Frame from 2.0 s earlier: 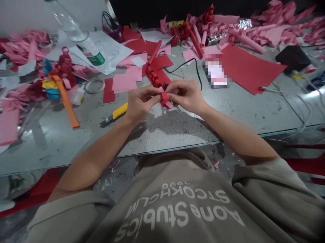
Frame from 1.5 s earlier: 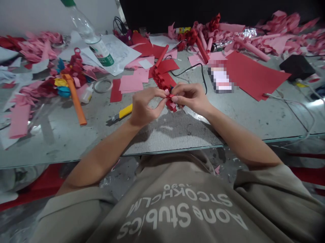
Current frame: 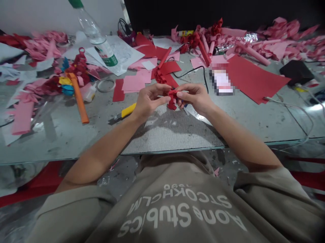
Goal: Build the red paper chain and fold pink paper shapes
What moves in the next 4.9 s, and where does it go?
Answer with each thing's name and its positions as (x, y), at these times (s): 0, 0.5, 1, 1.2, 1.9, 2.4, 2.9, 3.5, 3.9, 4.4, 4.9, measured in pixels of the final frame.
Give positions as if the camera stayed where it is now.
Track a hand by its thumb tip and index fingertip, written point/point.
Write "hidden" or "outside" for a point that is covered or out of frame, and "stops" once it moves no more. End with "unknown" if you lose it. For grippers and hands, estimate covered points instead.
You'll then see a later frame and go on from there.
left hand: (173, 100)/(171, 90) (174, 101)/(173, 93) (173, 100)/(172, 98) (174, 100)/(172, 101) (175, 98)/(170, 106) (173, 102)/(171, 106) (170, 100)/(167, 105) (171, 93)/(170, 95) (174, 98)/(172, 95) (174, 99)/(172, 97) (169, 93)/(167, 93)
right hand: (175, 94)/(174, 95) (173, 95)/(173, 93) (175, 93)/(175, 98) (176, 95)/(179, 100) (175, 100)/(177, 101) (174, 103)/(177, 104) (175, 92)/(173, 99) (172, 97)/(171, 95) (174, 95)/(170, 96) (174, 94)/(173, 99) (178, 85)/(180, 92)

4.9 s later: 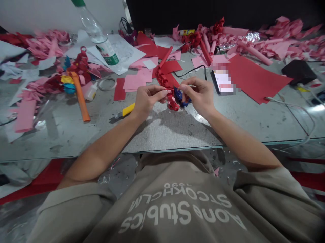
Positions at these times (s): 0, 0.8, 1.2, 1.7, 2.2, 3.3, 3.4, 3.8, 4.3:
left hand: (170, 92)/(168, 92) (171, 93)/(169, 92) (172, 95)/(171, 93) (169, 91)/(168, 91) (172, 95)/(170, 90) (173, 102)/(173, 97) (173, 99)/(173, 96) (170, 91)/(169, 91) (169, 91)/(167, 90)
right hand: (179, 84)/(181, 91) (177, 87)/(177, 86) (173, 96)/(174, 92) (184, 79)/(185, 87) (180, 84)/(183, 87) (183, 80)/(186, 87) (186, 75)/(189, 85) (180, 82)/(185, 89) (184, 82)/(186, 89)

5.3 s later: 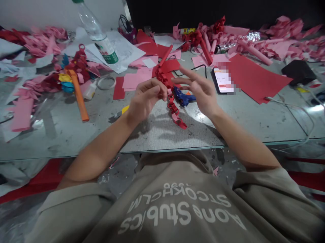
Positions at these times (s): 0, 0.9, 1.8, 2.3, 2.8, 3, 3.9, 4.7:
left hand: (164, 89)/(163, 95) (165, 93)/(163, 103) (169, 101)/(168, 109) (168, 100)/(167, 107) (169, 102)/(169, 108) (169, 101)/(169, 108) (170, 101)/(168, 106) (169, 93)/(165, 77)
right hand: (191, 86)/(179, 69) (175, 100)/(173, 99) (172, 105)/(173, 107) (172, 105)/(172, 106) (172, 105)/(174, 107) (172, 104)/(174, 107) (171, 97)/(176, 101) (193, 73)/(165, 82)

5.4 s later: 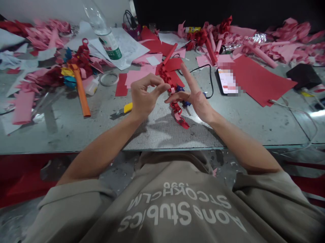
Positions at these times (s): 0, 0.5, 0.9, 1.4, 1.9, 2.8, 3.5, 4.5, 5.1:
red paper chain: (175, 105) (175, 105) (175, 105) (175, 105) (174, 97) (175, 96) stops
left hand: (170, 83)/(166, 87) (178, 92)/(175, 94) (175, 88)/(169, 96) (177, 92)/(177, 81) (176, 123)/(184, 120) (178, 109)/(180, 105) (180, 103)/(173, 97) (179, 99)/(177, 93) (174, 94)/(173, 95)

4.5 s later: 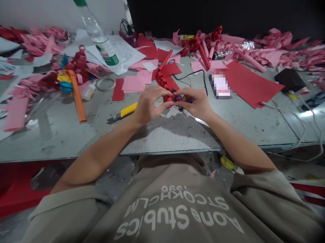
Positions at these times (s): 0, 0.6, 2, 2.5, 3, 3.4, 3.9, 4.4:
red paper chain: (169, 99) (170, 98) (169, 102) (170, 103) (170, 103) (170, 103) (174, 101) (166, 108)
left hand: (174, 103)/(172, 98) (170, 98)/(168, 99) (169, 100)/(168, 101) (173, 101)/(173, 100) (174, 101)/(172, 99) (172, 100)/(172, 97) (166, 96)/(167, 93) (162, 89)/(161, 86)
right hand: (173, 103)/(172, 97) (172, 100)/(172, 100) (172, 103)/(173, 106) (174, 98)/(178, 107) (174, 97)/(180, 106) (174, 99)/(177, 106) (185, 86)/(196, 100) (170, 142)/(176, 140)

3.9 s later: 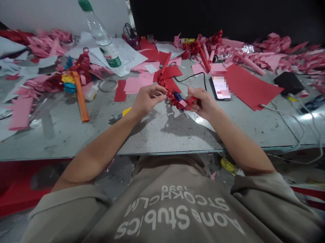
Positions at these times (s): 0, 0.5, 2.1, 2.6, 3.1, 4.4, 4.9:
red paper chain: (175, 102) (167, 108) (166, 99) stops
left hand: (167, 97)/(168, 94) (163, 90)/(163, 87) unknown
right hand: (186, 88)/(197, 101) (170, 142)/(177, 140) (142, 88)/(134, 70) (139, 75)/(132, 92) (227, 8)/(178, 44) (236, 44)/(189, 68) (238, 40)/(194, 67)

